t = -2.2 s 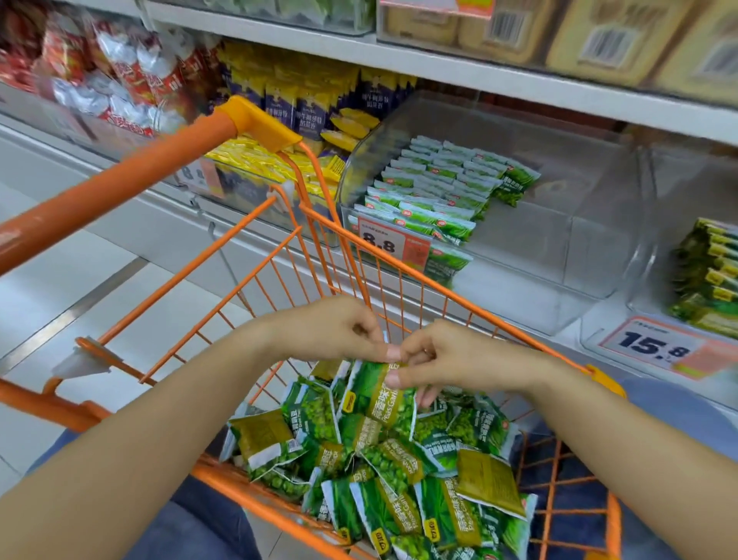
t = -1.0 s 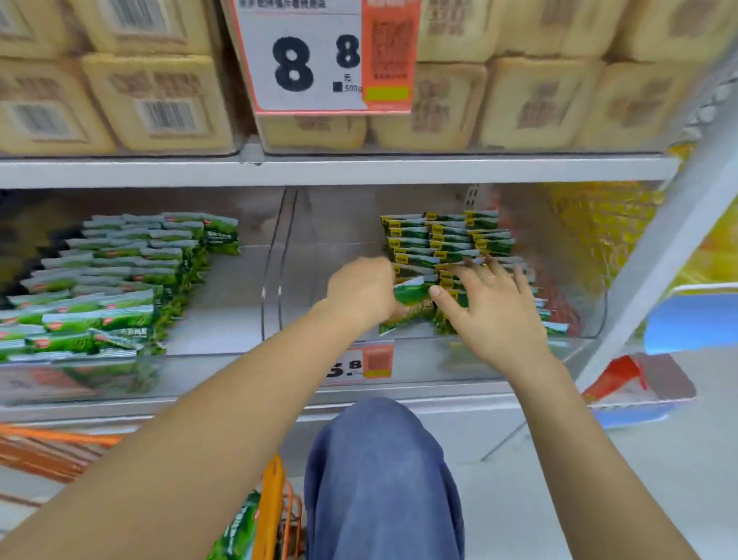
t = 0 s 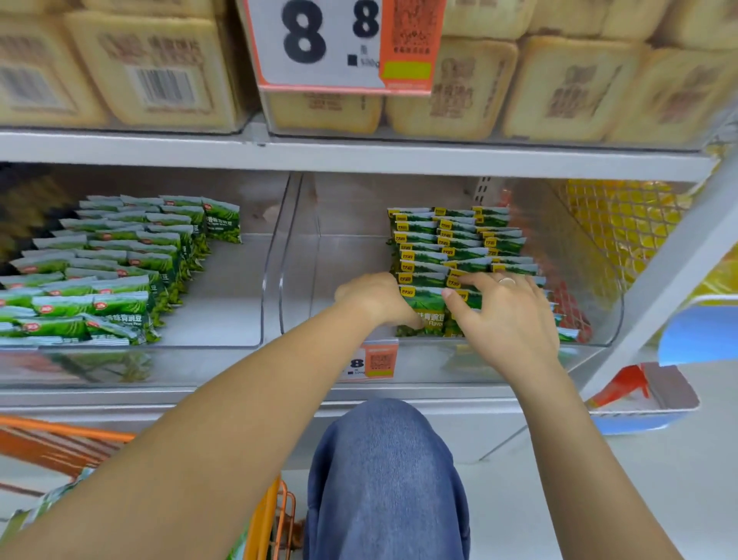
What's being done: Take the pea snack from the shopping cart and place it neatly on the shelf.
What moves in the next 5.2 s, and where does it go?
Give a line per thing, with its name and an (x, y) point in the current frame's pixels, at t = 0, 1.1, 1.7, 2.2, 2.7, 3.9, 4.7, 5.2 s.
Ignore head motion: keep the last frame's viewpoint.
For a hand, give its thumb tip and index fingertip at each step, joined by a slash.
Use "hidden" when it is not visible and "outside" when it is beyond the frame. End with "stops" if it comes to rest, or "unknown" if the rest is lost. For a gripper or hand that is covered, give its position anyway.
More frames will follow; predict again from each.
green pea packet with red logo: hidden (4, 559) outside outside (115, 322) (221, 224) (105, 245) (105, 245)
green pea packet with red logo: hidden hidden hidden hidden hidden hidden (28, 557) outside
left hand: (424, 317)/(397, 308) outside outside outside (66, 303)/(99, 351) (52, 304)/(65, 306) (92, 508)/outside outside
right hand: (448, 288)/(460, 276) outside outside outside (129, 316)/(119, 314) (231, 219)/(251, 227) (31, 449)/(74, 412) outside/(62, 431)

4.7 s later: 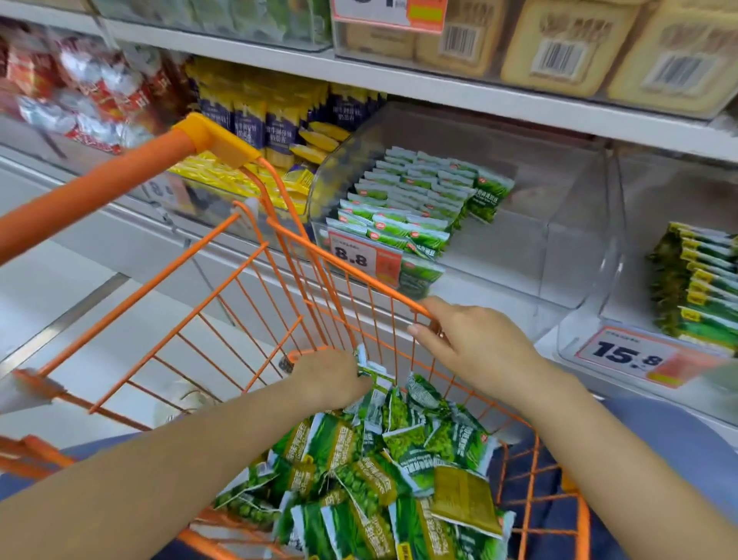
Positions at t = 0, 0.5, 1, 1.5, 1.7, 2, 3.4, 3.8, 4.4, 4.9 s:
green pea packet with red logo: (371, 390) (410, 370) (434, 293) (499, 218) (489, 210) (489, 210) (481, 198) stops
left hand: (375, 379)/(341, 390) (382, 344)/(388, 343) (388, 261)/(402, 238) (392, 246)/(382, 250) (388, 247)/(381, 256) (398, 243)/(384, 256) (389, 249)/(384, 253) (386, 250)/(383, 254) (388, 252)/(385, 254) (405, 243)/(405, 228)
right hand: (407, 320)/(414, 306) (435, 290)/(429, 316) (430, 300)/(446, 308) (497, 199)/(511, 213) (487, 196)/(500, 210) (488, 208)/(496, 218) (430, 246)/(441, 258) (424, 271)/(431, 261) (409, 274)/(415, 234) (432, 228)/(439, 228)

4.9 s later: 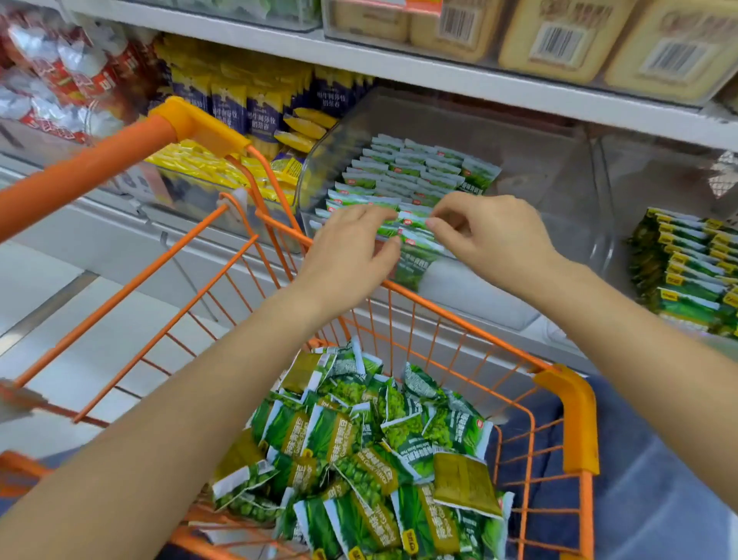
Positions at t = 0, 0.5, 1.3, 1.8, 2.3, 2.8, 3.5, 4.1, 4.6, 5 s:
green pea packet with red logo: hidden hidden (360, 377) (370, 270) (391, 277) (362, 273) (491, 170) (477, 228) (443, 254) (418, 262)
left hand: (401, 235)/(399, 219) (334, 411)/(316, 412) (348, 373)/(379, 330) (350, 286)/(351, 292) (403, 268)/(392, 260) (370, 276)/(352, 258) (394, 205)/(401, 203) (424, 246)/(423, 235) (405, 246)/(398, 236) (395, 236)/(387, 236)
right hand: (428, 219)/(434, 218) (433, 401)/(420, 395) (403, 374)/(363, 366) (423, 257)/(391, 279) (390, 267)/(396, 281) (392, 264)/(391, 257) (489, 162)/(495, 162) (475, 216)/(479, 212) (451, 244)/(454, 251) (426, 255)/(438, 258)

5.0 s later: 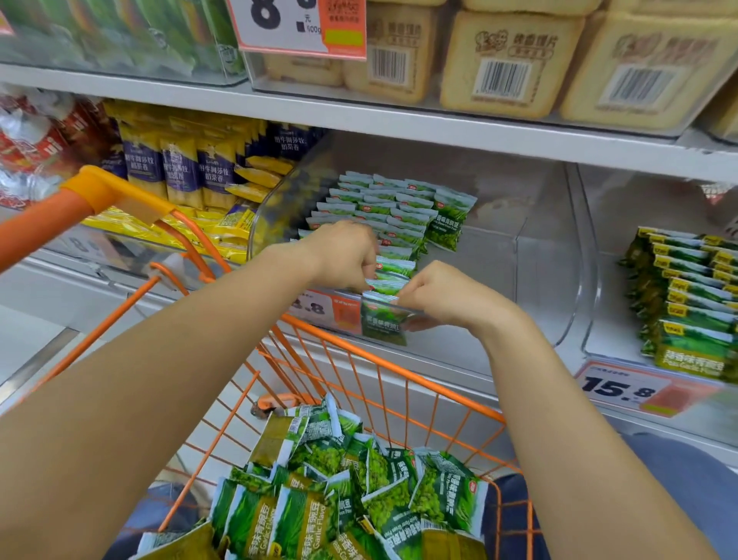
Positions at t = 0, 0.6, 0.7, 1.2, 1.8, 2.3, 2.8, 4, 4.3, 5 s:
green pea packet with red logo: hidden hidden hidden hidden hidden hidden (376, 498) (369, 337) (454, 258) (453, 232)
left hand: (364, 282)/(356, 282) (348, 242)/(336, 253) (343, 248)/(330, 243) (348, 254)/(333, 252) (346, 273)/(353, 266) (313, 492)/(323, 457) (310, 462)/(304, 451) (340, 300)/(354, 326) (368, 278)/(350, 253) (369, 299)/(359, 274)
right hand: (398, 304)/(408, 308) (396, 287)/(397, 307) (390, 281)/(399, 316) (423, 244)/(420, 288) (400, 312)/(385, 314) (424, 496)/(423, 495) (413, 511)/(352, 469) (351, 358)/(372, 307) (441, 254)/(453, 258) (449, 232)/(469, 235)

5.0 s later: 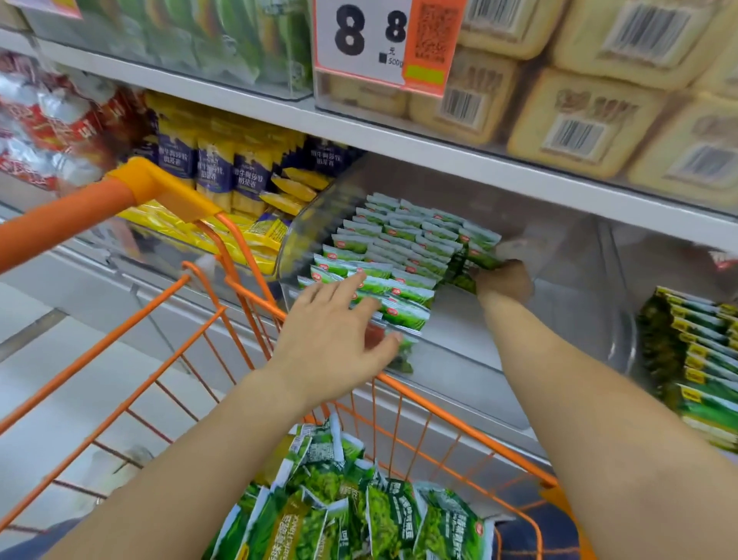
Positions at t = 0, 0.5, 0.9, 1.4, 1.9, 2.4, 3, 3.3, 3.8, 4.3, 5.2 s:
green pea packet with red logo: hidden hidden hidden (321, 470) (347, 403) (420, 358) (478, 272) (468, 281) (461, 274) (466, 287) (466, 287)
left hand: (400, 330)/(384, 299) (398, 332)/(385, 299) (345, 396)/(346, 390) (295, 500)/(290, 470) (346, 408)/(352, 390) (415, 340)/(420, 334) (401, 306)/(376, 283) (395, 309)/(374, 293) (396, 306)/(375, 303) (398, 435)/(402, 420) (354, 450)/(391, 415)
right hand: (469, 266)/(489, 271) (472, 275)/(474, 274) (399, 368)/(396, 385) (397, 497)/(376, 502) (376, 405)/(394, 411) (403, 389)/(402, 335) (466, 275)/(486, 273) (471, 260)/(481, 282) (477, 283)/(479, 281) (398, 496)/(410, 496) (387, 470)/(383, 466)

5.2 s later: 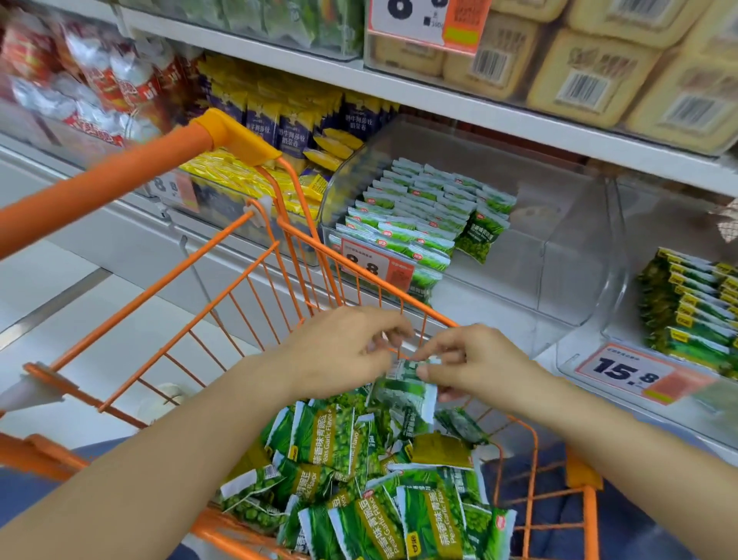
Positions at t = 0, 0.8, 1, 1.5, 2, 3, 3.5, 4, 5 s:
green pea packet with red logo: (406, 390) (397, 298) (407, 301) (503, 220) (486, 239) (480, 233) stops
green pea packet with red logo: hidden hidden hidden hidden hidden hidden hidden (343, 377) (383, 287)
left hand: (389, 348)/(418, 328) (408, 311)/(416, 300) (418, 314)/(425, 311) (423, 247)/(399, 235) (417, 254)/(399, 246) (420, 250)/(403, 236) (332, 343)/(328, 337) (333, 365)/(322, 352) (373, 313)/(382, 253)
right hand: (414, 368)/(410, 366) (416, 259)/(408, 292) (427, 258)/(424, 293) (498, 220)/(503, 243) (476, 243)/(495, 252) (481, 249)/(489, 251) (377, 342)/(365, 337) (394, 415)/(377, 405) (406, 255)/(406, 270)

